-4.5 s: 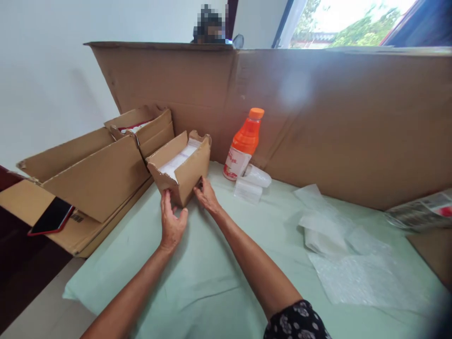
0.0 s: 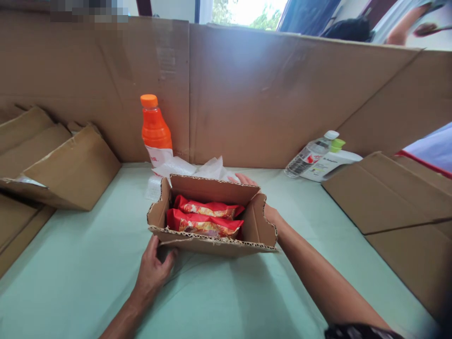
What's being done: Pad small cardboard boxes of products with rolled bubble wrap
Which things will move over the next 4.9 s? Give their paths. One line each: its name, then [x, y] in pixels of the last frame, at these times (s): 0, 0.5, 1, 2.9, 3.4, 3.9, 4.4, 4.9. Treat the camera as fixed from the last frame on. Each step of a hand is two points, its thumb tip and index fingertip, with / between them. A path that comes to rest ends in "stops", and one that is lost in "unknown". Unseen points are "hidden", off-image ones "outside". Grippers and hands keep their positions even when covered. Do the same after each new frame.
small cardboard box with red snack packets: [210, 221] [206, 218] [206, 205] [205, 200] [205, 200] [205, 200] [209, 196] [204, 185]
bubble wrap sheet: hidden [272, 256] [262, 321] [262, 321] [262, 321] [262, 321] [262, 321] [265, 305]
left hand: [174, 247]/[169, 236] [174, 247]/[168, 237] [175, 228]/[167, 212] unknown

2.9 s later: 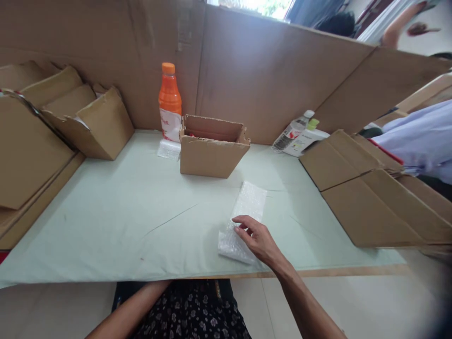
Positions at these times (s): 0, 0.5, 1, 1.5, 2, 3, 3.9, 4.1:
bubble wrap sheet: [243, 221] [243, 221] [243, 221] [243, 221] [245, 224] [195, 229] [193, 211] [193, 211]
right hand: [238, 225]/[232, 221] [235, 205]/[230, 200] [233, 198]/[230, 194] [226, 169]/[227, 167] [260, 191]/[260, 185] [190, 216]/[185, 199] [207, 244]/[217, 221] [203, 255]/[200, 235]

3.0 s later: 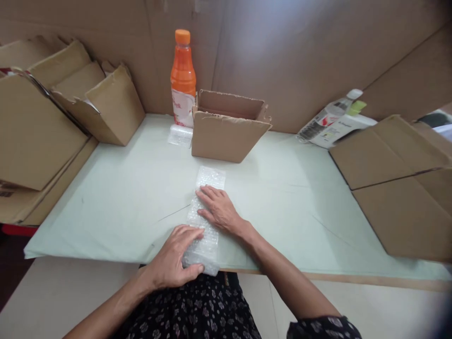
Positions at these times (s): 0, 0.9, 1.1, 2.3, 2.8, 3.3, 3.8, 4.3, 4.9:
small cardboard box with red snack packets: [227, 128] [227, 128] [227, 128] [227, 128] [227, 128] [227, 128] [234, 133] [218, 200] [99, 167]
bubble wrap sheet: [206, 221] [204, 204] [205, 203] [203, 212] [201, 222] [204, 238] [261, 187] [256, 139] [217, 183]
left hand: [196, 262]/[205, 231] [193, 223]/[196, 212] [193, 220]/[196, 205] [188, 223]/[190, 211] [190, 224]/[189, 209] [201, 237]/[193, 211] [219, 122]/[229, 108] [194, 196]/[208, 193] [178, 200]/[181, 181]
right hand: [202, 208]/[197, 191] [218, 239]/[231, 217] [214, 249]/[212, 230] [208, 245]/[203, 232] [208, 241]/[203, 229] [210, 244]/[211, 219] [267, 193]/[264, 195] [269, 141]/[263, 148] [253, 177]/[244, 175]

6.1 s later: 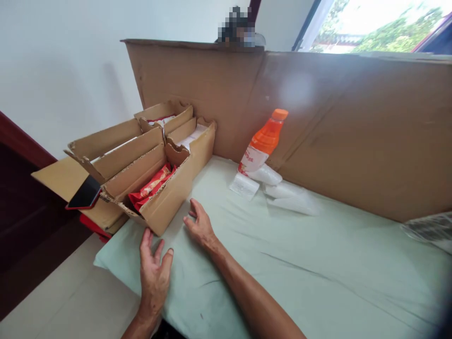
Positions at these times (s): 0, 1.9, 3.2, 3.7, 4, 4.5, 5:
small cardboard box with red and beige packets: hidden hidden hidden [271, 227] [280, 227] [285, 228] [308, 225]
bubble wrap sheet: hidden [362, 254] hidden outside outside outside outside
bubble wrap sheet: hidden hidden hidden [414, 267] [414, 267] [425, 325] outside
left hand: [167, 244]/[149, 228] [255, 331]/[258, 314] unknown

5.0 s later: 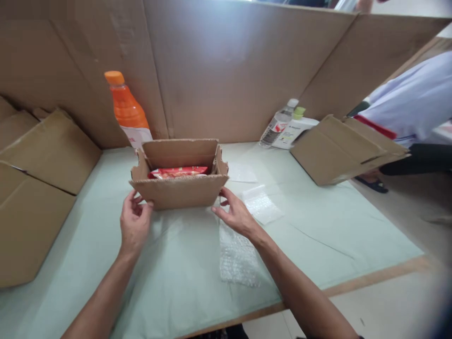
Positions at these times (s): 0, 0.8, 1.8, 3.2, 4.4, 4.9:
small cardboard box with red and beige packets: [181, 177] [170, 168] stops
bubble wrap sheet: [238, 250] [238, 250] [188, 257] [191, 249] [156, 255] [171, 209]
bubble wrap sheet: [261, 204] [241, 272] [148, 291] [144, 303] [207, 241] [186, 266]
left hand: [153, 200]/[138, 189] [218, 282]/[210, 238] [120, 301]/[126, 296] [150, 206]/[145, 195] [136, 224]/[134, 225] [158, 231]/[153, 217]
right hand: [212, 210]/[212, 187] [266, 272]/[268, 270] [189, 224]/[185, 212] [205, 193]/[207, 181] [213, 236]/[213, 226] [182, 229]/[184, 222]

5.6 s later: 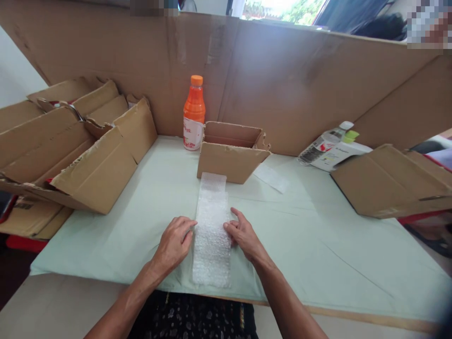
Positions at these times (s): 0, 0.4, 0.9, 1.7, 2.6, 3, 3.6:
bubble wrap sheet: [213, 196] [211, 201] [212, 202] [213, 195] [209, 214] [210, 215] [210, 221]
bubble wrap sheet: [212, 250] [208, 256] [208, 244] [212, 222] [208, 242] [209, 240] [207, 230]
left hand: [188, 231]/[199, 225] [180, 263]/[200, 254] [188, 251]/[195, 228] [199, 214]/[201, 199] [196, 243]/[200, 229] [202, 250]/[206, 234] [191, 233]/[184, 218]
right hand: [223, 222]/[228, 208] [235, 240]/[231, 224] [219, 253]/[213, 254] [220, 234]/[211, 231] [224, 247]/[217, 239] [220, 248]/[211, 243] [215, 236]/[209, 229]

